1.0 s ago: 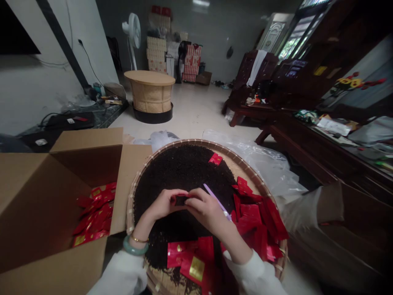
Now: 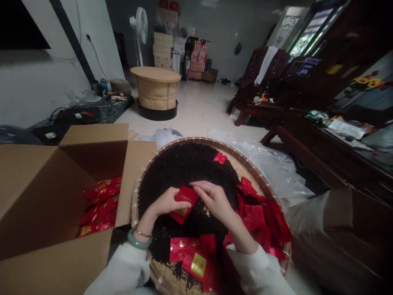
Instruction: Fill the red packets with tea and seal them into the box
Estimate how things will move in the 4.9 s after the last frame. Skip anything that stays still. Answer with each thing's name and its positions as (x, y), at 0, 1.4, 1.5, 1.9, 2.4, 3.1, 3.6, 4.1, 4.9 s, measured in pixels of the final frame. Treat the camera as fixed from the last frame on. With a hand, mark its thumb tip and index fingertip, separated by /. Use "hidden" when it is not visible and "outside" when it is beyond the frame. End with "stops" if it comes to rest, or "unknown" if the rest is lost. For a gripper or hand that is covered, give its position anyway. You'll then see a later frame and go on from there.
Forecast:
red tea packet with gold label: (184, 204) (184, 213) (184, 213) (187, 204) (187, 201) (184, 197) (181, 205) (181, 203) (189, 207)
left hand: (190, 206)/(188, 205) (189, 231)/(194, 212) (189, 229)/(195, 209) (189, 216)/(190, 207) (189, 211)/(188, 204) (191, 207)/(185, 201) (188, 188)/(190, 193) (192, 199)/(193, 194) (194, 219)/(194, 206)
right hand: (196, 187)/(189, 187) (194, 214)/(189, 214) (193, 212)/(188, 213) (198, 200)/(193, 200) (199, 192)/(196, 194) (189, 203)/(191, 202) (187, 190)/(193, 194) (188, 184)/(191, 188) (195, 206)/(191, 208)

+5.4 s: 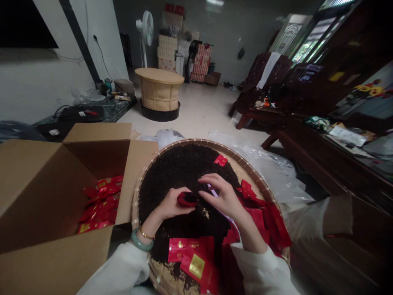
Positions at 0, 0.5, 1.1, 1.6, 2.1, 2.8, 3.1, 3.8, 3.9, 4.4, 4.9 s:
red tea packet with gold label: (187, 200) (185, 197) (187, 208) (187, 209) (188, 206) (186, 207) (186, 209) (187, 216) (188, 215) (190, 215) (185, 218)
purple heat sealer: (214, 193) (214, 193) (214, 193) (214, 193) (214, 193) (211, 199) (214, 195) (201, 198) (202, 199) (204, 200) (201, 200)
left hand: (193, 209)/(191, 200) (192, 208)/(189, 199) (191, 189)/(189, 199) (192, 191)/(191, 196) (198, 205)/(200, 197) (198, 206)/(199, 200) (198, 209)/(199, 203) (198, 223)/(201, 209) (197, 225)/(201, 214) (196, 197)/(197, 189) (194, 193)/(194, 192)
right hand: (202, 187)/(201, 182) (190, 204)/(190, 201) (192, 192)/(194, 188) (191, 192)/(193, 192) (201, 187)/(200, 185) (214, 197)/(212, 189) (212, 202)/(212, 189) (200, 204)/(197, 206) (201, 204)/(198, 206) (202, 205)/(199, 204) (195, 201)/(192, 202)

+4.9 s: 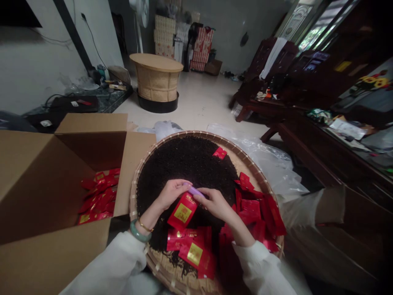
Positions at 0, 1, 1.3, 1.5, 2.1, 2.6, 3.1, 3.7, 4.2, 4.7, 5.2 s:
red tea packet with gold label: (183, 211) (183, 211) (183, 211) (182, 210) (186, 200) (183, 202) (178, 201) (180, 200) (182, 201) (147, 163) (145, 185)
red tea packet with gold label: (197, 256) (197, 256) (197, 256) (197, 256) (197, 256) (197, 256) (197, 256) (197, 256) (197, 256) (197, 256) (189, 251)
purple heat sealer: (199, 194) (198, 194) (198, 194) (198, 194) (209, 182) (202, 188) (201, 192) (212, 192) (224, 191) stops
left hand: (192, 187)/(193, 185) (191, 187)/(192, 185) (191, 187)/(192, 185) (192, 186)/(192, 185) (194, 195)/(194, 189) (195, 196)/(193, 191) (189, 183)/(184, 182) (190, 185)/(186, 184) (190, 185)/(189, 189) (171, 173)/(172, 171) (162, 172)/(161, 165)
right hand: (193, 195)/(190, 195) (193, 195)/(190, 195) (193, 195)/(190, 194) (192, 195)/(190, 194) (205, 186)/(203, 181) (197, 190)/(194, 187) (200, 197)/(201, 190) (192, 184)/(192, 190) (193, 187)/(194, 192) (176, 171)/(169, 166) (194, 257)/(188, 242)

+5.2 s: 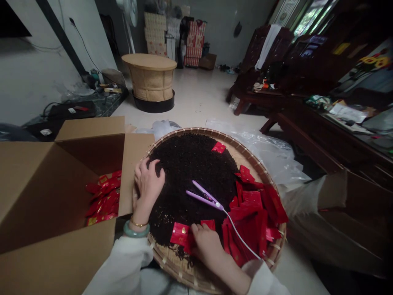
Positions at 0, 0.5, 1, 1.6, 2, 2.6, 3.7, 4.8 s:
red tea packet with gold label: (146, 183) (147, 197) (153, 213) (156, 217) (101, 182) hidden (108, 204) (108, 204)
red tea packet with gold label: (194, 244) (199, 225) (207, 207) (203, 212) (204, 211) (196, 196) (196, 207) (193, 206)
left hand: (162, 171)/(161, 163) (150, 184)/(144, 178) (146, 185)/(143, 187) (150, 202)/(146, 203) (93, 182)/(92, 180) (195, 193)/(192, 192) (188, 207)/(190, 204) (180, 192)/(181, 183)
right hand: (199, 250)/(193, 236) (198, 208)/(197, 211) (210, 192)/(208, 194) (206, 199)/(207, 205) (208, 196)/(208, 201) (199, 203)/(200, 190) (209, 198)/(206, 201) (202, 201)/(188, 200)

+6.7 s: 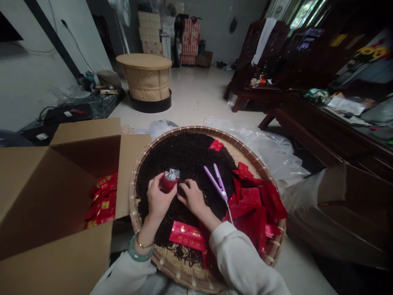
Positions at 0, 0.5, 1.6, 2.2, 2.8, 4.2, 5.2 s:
red tea packet with gold label: (169, 181) (171, 182) (178, 186) (173, 187) (184, 189) (186, 196) (181, 193)
left hand: (174, 183)/(165, 173) (176, 185)/(168, 174) (180, 192)/(176, 177) (182, 188)/(170, 176) (191, 201)/(187, 187) (191, 203)/(189, 191) (190, 201)/(189, 190)
right hand: (179, 193)/(178, 185) (186, 182)/(187, 179) (206, 161)/(192, 162) (200, 168)/(193, 166) (191, 185)/(193, 184) (193, 195)/(190, 194) (200, 184)/(198, 182)

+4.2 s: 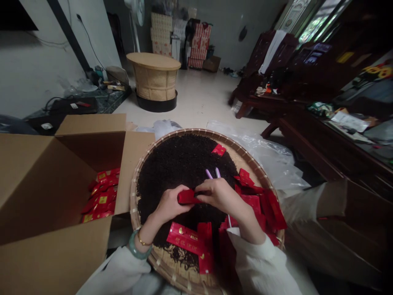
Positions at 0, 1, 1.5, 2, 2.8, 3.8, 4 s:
left hand: (192, 205)/(191, 193) (192, 203)/(191, 192) (194, 209)/(191, 191) (195, 219)/(195, 205) (189, 200)/(194, 197) (195, 206)/(191, 196) (194, 206)/(191, 196)
right hand: (196, 197)/(193, 196) (205, 187)/(202, 185) (193, 188)/(193, 190) (202, 179)/(202, 181) (203, 208)/(199, 206) (198, 197)/(193, 191) (198, 197)/(194, 192)

